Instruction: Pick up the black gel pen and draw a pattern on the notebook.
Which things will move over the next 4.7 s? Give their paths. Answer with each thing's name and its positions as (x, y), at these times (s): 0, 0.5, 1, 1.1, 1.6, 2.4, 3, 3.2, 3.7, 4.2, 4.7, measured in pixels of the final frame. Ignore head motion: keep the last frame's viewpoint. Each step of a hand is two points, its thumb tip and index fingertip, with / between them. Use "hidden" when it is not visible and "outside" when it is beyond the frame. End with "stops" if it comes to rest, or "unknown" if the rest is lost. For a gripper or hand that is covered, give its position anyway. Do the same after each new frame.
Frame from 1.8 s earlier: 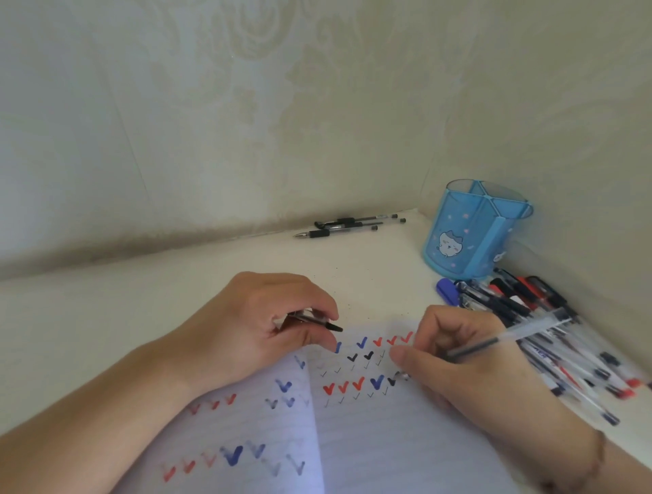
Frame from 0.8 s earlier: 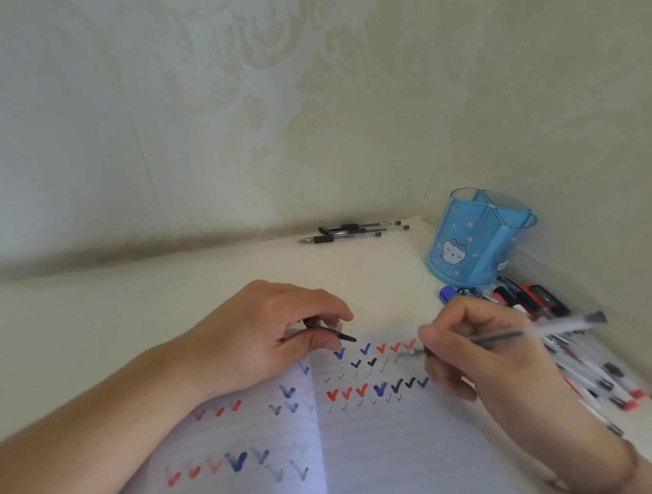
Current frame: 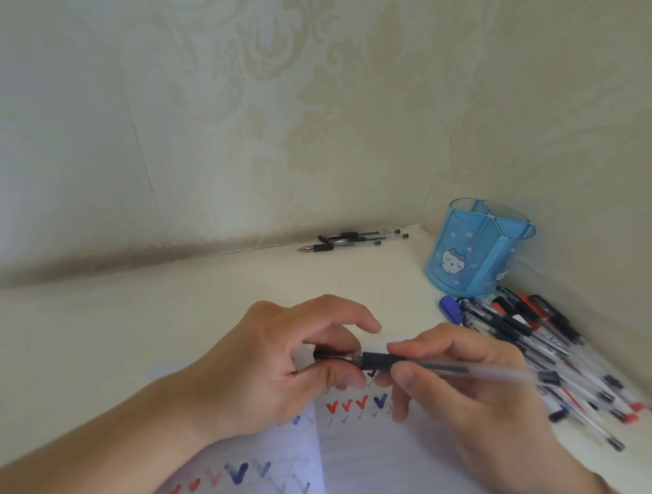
black gel pen: (448, 368) (410, 368) (428, 347) (470, 325) (515, 329) hidden hidden hidden hidden hidden hidden
black gel pen: (340, 245) (340, 245) (340, 245) (340, 245) (340, 245) (334, 244) (367, 241) (463, 342) (508, 373) (498, 363) (549, 350)
clear pen cap with black clip: (334, 354) (321, 327) (373, 322) (416, 299) hidden hidden hidden hidden hidden hidden hidden
left hand: (370, 364)/(376, 317) (348, 343)/(362, 298) (364, 394)/(383, 306) (362, 387)/(379, 295) (350, 361)/(364, 283) (336, 336)/(321, 322) (337, 342)/(327, 330) (337, 343)/(325, 335) (331, 348)/(322, 343) stops
right hand: (398, 376)/(386, 352) outside/(338, 358) (415, 360)/(413, 323) (455, 339)/(460, 321) (517, 334)/(508, 323) (355, 259)/(335, 236) (398, 261)/(357, 240) (457, 349)/(440, 304) (408, 362)/(454, 392) (418, 370)/(461, 389) (459, 328)/(471, 327)

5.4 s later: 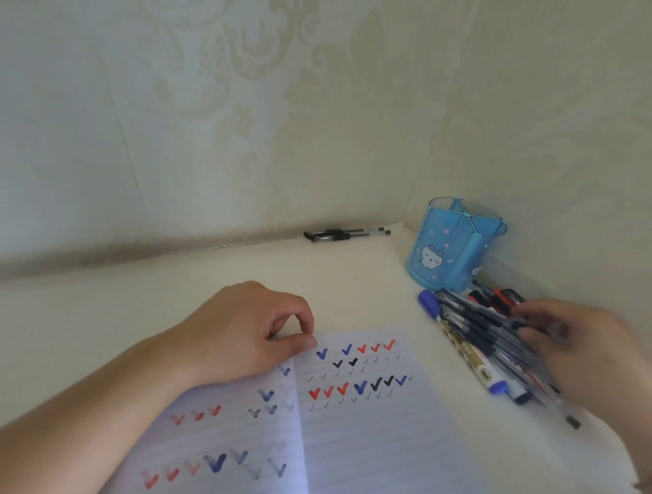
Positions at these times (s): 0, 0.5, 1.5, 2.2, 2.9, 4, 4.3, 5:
black gel pen: (351, 235) (351, 235) (359, 346) (358, 360) (478, 302) (448, 320) (471, 312) (399, 335)
clear pen cap with black clip: (322, 238) (322, 238) (330, 331) (329, 340) (306, 321) (299, 329) (302, 320) (310, 328)
left hand: (314, 338)/(305, 337) (319, 335)/(309, 335) (334, 322)/(323, 343) (336, 321)/(318, 347) (319, 324)/(325, 314) (307, 340)/(315, 329) (318, 329)/(324, 305) (338, 334)/(346, 312)
right hand: (519, 333)/(506, 316) (395, 277)/(383, 252) (321, 338)/(332, 340) (314, 338)/(348, 340) (417, 293)/(426, 327) (404, 347)/(433, 352) (397, 316)/(422, 325) (359, 345)/(358, 333)

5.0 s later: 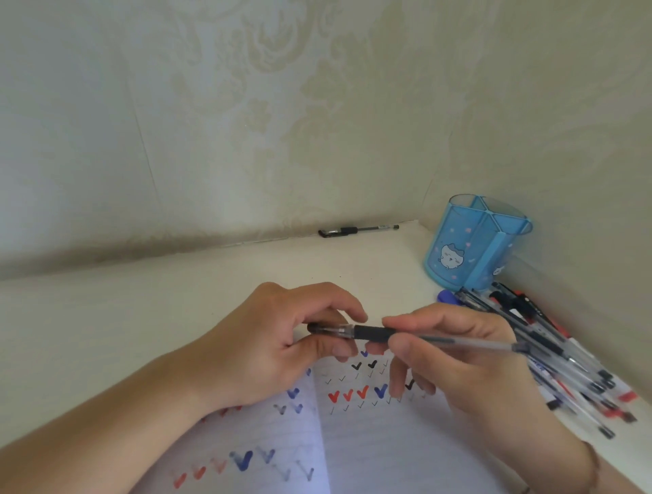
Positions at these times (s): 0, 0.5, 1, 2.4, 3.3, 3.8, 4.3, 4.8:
black gel pen: (423, 338) (436, 320) (535, 277) hidden hidden hidden hidden hidden
black gel pen: (359, 230) (359, 230) (359, 230) (343, 270) (541, 346) (511, 339) (500, 339) (495, 353)
clear pen cap with black clip: (329, 329) (337, 326) (486, 254) hidden hidden hidden hidden hidden
clear pen cap with black clip: (329, 233) (329, 233) (329, 233) (294, 276) (328, 336) (326, 336) (326, 336) (329, 330)
left hand: (359, 337)/(368, 313) (370, 346)/(387, 284) (346, 345)/(359, 298) (317, 269)/(311, 240) (348, 346)/(346, 333) (345, 350)/(344, 336) (346, 350)/(343, 335) (349, 331)/(344, 327)
right hand: (384, 349)/(382, 336) (395, 314)/(381, 309) (533, 288)/(535, 289) (338, 281)/(332, 271) (487, 294)/(478, 342) (430, 336)/(467, 369) (435, 351)/(474, 372) (448, 364)/(431, 338)

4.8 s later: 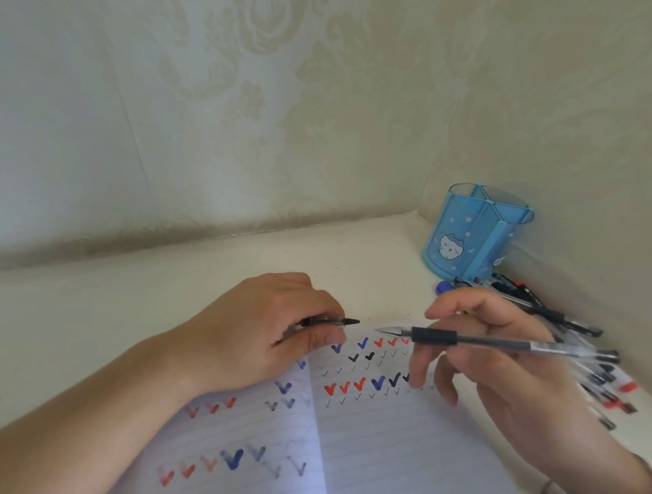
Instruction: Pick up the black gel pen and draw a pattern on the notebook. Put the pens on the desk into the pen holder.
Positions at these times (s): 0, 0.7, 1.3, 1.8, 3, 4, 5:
black gel pen: (497, 343) (447, 363) (549, 297) hidden hidden hidden hidden
clear pen cap with black clip: (326, 322) (348, 347) hidden hidden hidden hidden hidden
blue and white notebook: (317, 428) (317, 428) (317, 428) (322, 456) (332, 414) (90, 343) (90, 343)
blue pen holder: (476, 233) (476, 233) (476, 233) (476, 233) (476, 233) (415, 225) (360, 323)
left hand: (346, 322)/(342, 318) (364, 341)/(352, 353) (325, 318)/(308, 317) (279, 337)/(257, 322) (413, 397)/(369, 306) (311, 247)/(288, 199) (315, 236)/(339, 231)
right hand: (448, 355)/(430, 328) (395, 370)/(389, 344) (546, 300)/(547, 300) (441, 350)/(431, 324) (468, 318)/(448, 283) (461, 248)/(473, 216) (477, 346)/(491, 330)

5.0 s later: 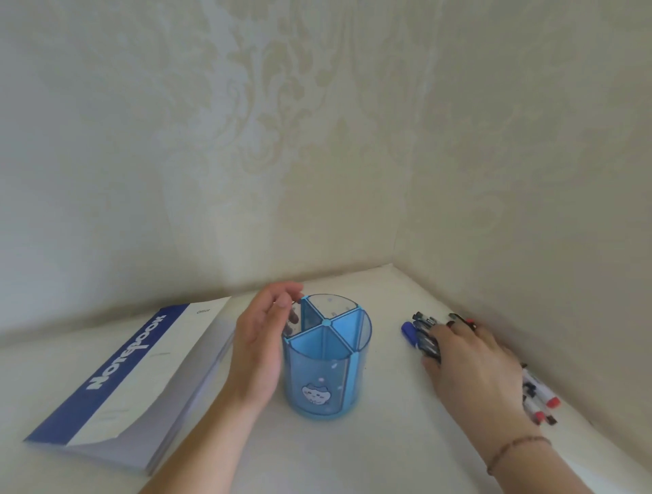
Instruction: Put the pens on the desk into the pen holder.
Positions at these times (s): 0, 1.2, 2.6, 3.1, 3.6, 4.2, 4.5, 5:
blue-capped marker with gold label: (413, 335) hidden (419, 305) (345, 316) stops
white marker with blue cap: hidden (471, 378) (471, 378) (471, 378) (471, 378) (443, 351) (437, 309) (365, 306)
white marker with black ends: hidden (450, 380) (450, 380) (450, 380) (450, 380) (450, 380) (450, 380) (432, 375)
left hand: (286, 297)/(306, 291) (295, 300)/(315, 296) (302, 307)/(317, 298) (306, 309)/(323, 297) (303, 309)/(322, 297) (298, 312)/(317, 295) (304, 314)/(321, 297) (304, 313)/(321, 296)
right hand: (431, 375)/(440, 361) (394, 361)/(367, 330) (419, 294)/(425, 272) (417, 301)/(417, 274) (470, 351)/(454, 353) (446, 357)/(458, 360) (435, 312)/(450, 280) (372, 312)/(376, 257)

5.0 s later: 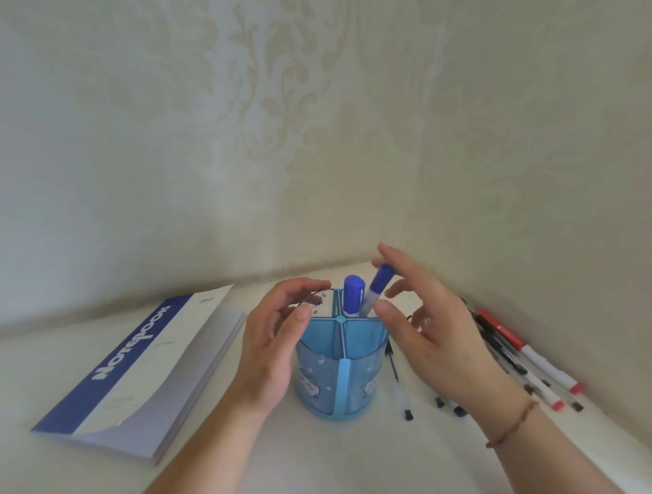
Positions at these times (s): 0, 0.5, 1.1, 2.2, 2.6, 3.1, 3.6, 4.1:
white marker with blue cap: (373, 293) (352, 274) stops
white marker with black ends: (443, 364) (432, 363) (450, 263) (386, 307) stops
white marker with black cap: hidden hidden hidden (467, 354) (462, 321) (454, 263) (386, 287) (386, 287)
left hand: (309, 301)/(327, 285) (305, 301)/(321, 285) (307, 299)/(322, 286) (303, 300)/(322, 286) (304, 300)/(323, 284) (308, 300)/(330, 283) (299, 300)/(317, 285) (295, 296)/(308, 273)
right hand: (380, 300)/(383, 242) (427, 339)/(416, 318) (443, 275)/(517, 221) (459, 350)/(468, 347) (455, 351)/(487, 360) (443, 274)/(510, 220) (486, 312)/(470, 307) (438, 332)/(434, 303)

